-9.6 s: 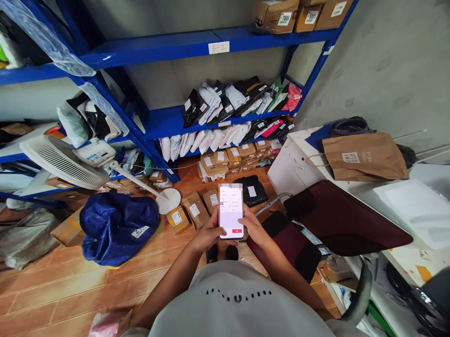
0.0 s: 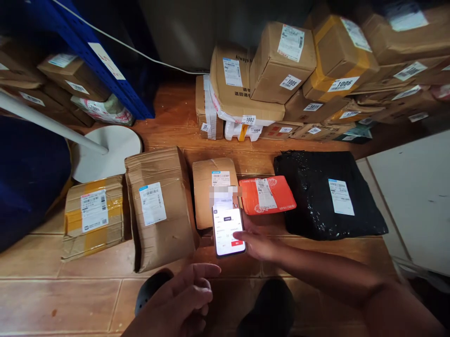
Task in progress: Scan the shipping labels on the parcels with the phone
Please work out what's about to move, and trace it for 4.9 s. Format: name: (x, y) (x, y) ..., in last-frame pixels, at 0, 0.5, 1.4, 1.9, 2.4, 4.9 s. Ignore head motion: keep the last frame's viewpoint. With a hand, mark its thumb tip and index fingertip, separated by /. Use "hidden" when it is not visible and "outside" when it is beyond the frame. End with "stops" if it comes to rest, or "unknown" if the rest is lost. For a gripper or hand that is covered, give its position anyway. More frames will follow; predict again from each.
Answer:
smartphone: (227, 222) (226, 217) (227, 215) (227, 218) (217, 231) (94, 253)
right hand: (232, 237)/(229, 216) (231, 233)/(229, 211) (225, 242)/(227, 208) (232, 244)/(226, 209) (223, 263)/(214, 223) (72, 298)/(103, 243)

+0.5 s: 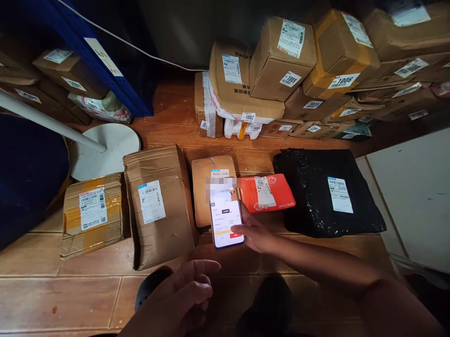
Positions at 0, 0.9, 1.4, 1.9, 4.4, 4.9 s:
smartphone: (226, 214) (227, 213) (226, 215) (216, 229) (93, 251) (80, 254)
right hand: (230, 230)/(229, 209) (225, 239)/(226, 206) (231, 241)/(226, 207) (222, 260)/(214, 221) (71, 294)/(101, 240) (67, 294)/(88, 240)

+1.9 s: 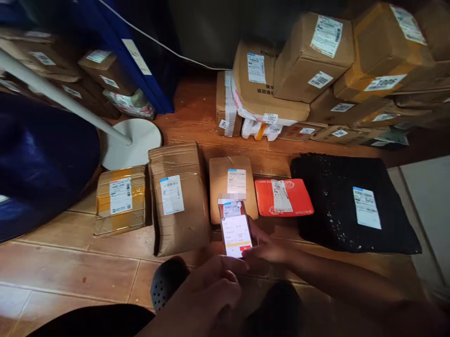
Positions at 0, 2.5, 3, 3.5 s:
smartphone: (235, 228) (128, 235) (119, 237) (112, 256)
left hand: (241, 290)/(246, 276) outside/(288, 312) (270, 324)/(290, 308) outside/(275, 323)
right hand: (241, 260)/(232, 220) (113, 271)/(134, 227) (111, 270)/(124, 225) (115, 288)/(118, 241)

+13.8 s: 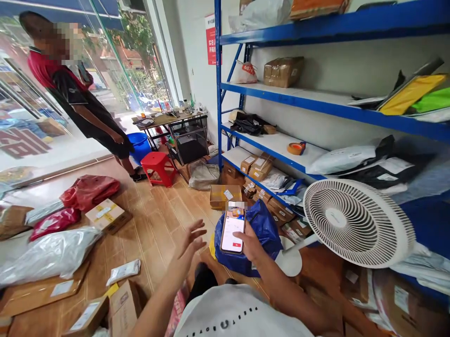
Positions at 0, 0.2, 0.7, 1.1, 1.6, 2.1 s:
smartphone: (233, 227) (211, 211) (182, 188) (173, 184) stops
right hand: (234, 235)/(236, 221) (211, 209)/(214, 203) (183, 188)/(188, 183) (177, 189)/(179, 178) stops

